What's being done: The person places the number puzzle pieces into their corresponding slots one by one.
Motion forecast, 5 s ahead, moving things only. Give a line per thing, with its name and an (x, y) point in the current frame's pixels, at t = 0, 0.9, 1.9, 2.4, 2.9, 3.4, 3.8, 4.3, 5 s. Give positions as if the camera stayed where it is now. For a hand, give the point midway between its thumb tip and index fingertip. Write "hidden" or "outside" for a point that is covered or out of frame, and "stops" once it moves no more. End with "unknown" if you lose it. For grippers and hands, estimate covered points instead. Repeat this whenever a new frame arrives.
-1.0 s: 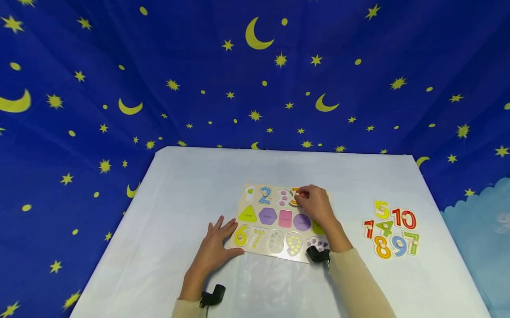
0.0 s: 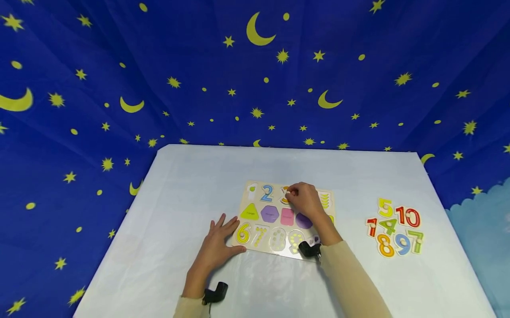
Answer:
right hand: (286, 194) (285, 193) (304, 196) (310, 197) (316, 200) (323, 203) (330, 206) (339, 209) (354, 220)

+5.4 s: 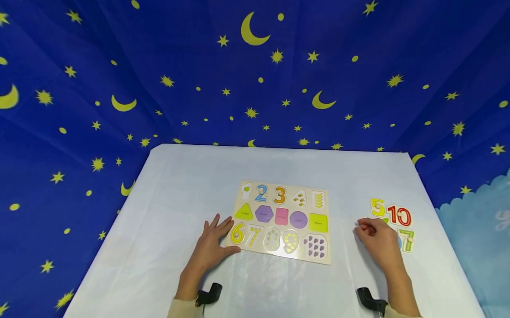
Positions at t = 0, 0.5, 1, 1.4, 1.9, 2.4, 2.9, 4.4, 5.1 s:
red number 1 puzzle piece: (365, 225) (365, 225) (364, 225) (362, 224) (358, 221) (352, 219) (341, 213) (328, 209) (320, 207)
right hand: (356, 227) (367, 229) (364, 224) (363, 223) (359, 220) (352, 217) (342, 211) (327, 207) (319, 205)

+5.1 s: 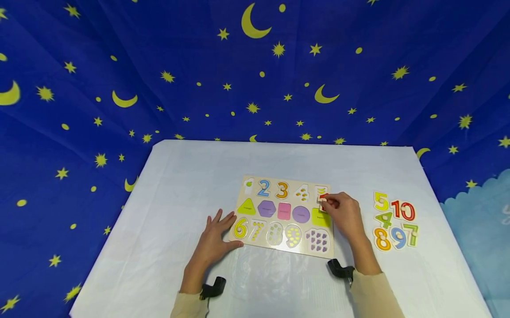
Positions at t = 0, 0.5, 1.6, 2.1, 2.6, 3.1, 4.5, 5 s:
red number 1 puzzle piece: (323, 202) (317, 202) (300, 197) (294, 196) (289, 196) (284, 195) (266, 192) (261, 190)
right hand: (322, 200) (315, 200) (299, 195) (293, 195) (289, 194) (283, 193) (264, 190) (258, 189)

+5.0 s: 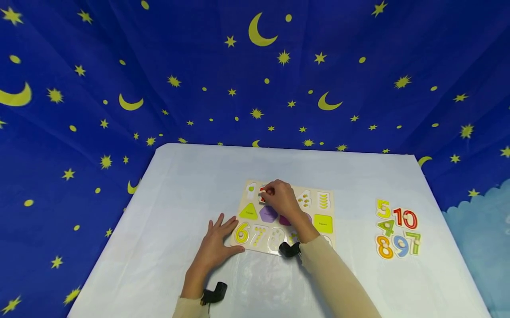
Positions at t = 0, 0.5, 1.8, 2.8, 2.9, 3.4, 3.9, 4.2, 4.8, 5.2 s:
red number 1 puzzle piece: (264, 194) (256, 193) (250, 191) stops
right hand: (260, 193) (254, 192) (249, 189) (256, 190) (257, 191) (264, 193) (278, 194) (283, 196) (301, 196) (325, 196)

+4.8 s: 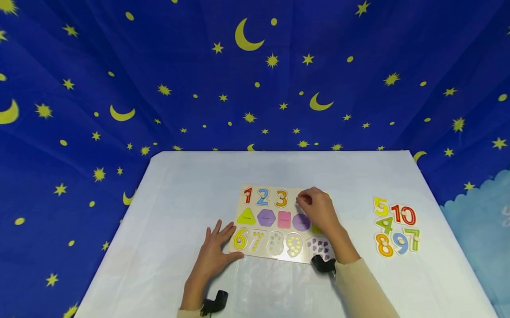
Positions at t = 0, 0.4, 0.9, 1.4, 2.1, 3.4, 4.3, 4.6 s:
yellow number 5 puzzle piece: (381, 207) (381, 207) (381, 207) (381, 207) hidden (379, 206) (375, 203) (367, 201)
right hand: (297, 198) (321, 196) (340, 198) (347, 199) (363, 202) (379, 205) (376, 203) (368, 201)

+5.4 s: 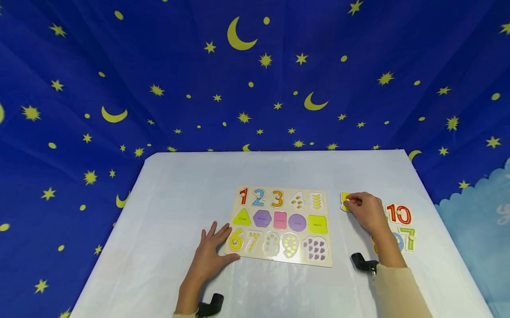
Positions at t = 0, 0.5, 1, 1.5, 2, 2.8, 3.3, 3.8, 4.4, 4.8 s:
yellow number 5 puzzle piece: (346, 201) (336, 201) (326, 201) (318, 202) stops
right hand: (346, 200) (336, 200) (324, 200) (318, 200) (314, 200) (314, 201) (317, 201) (324, 203) (330, 207) (337, 209)

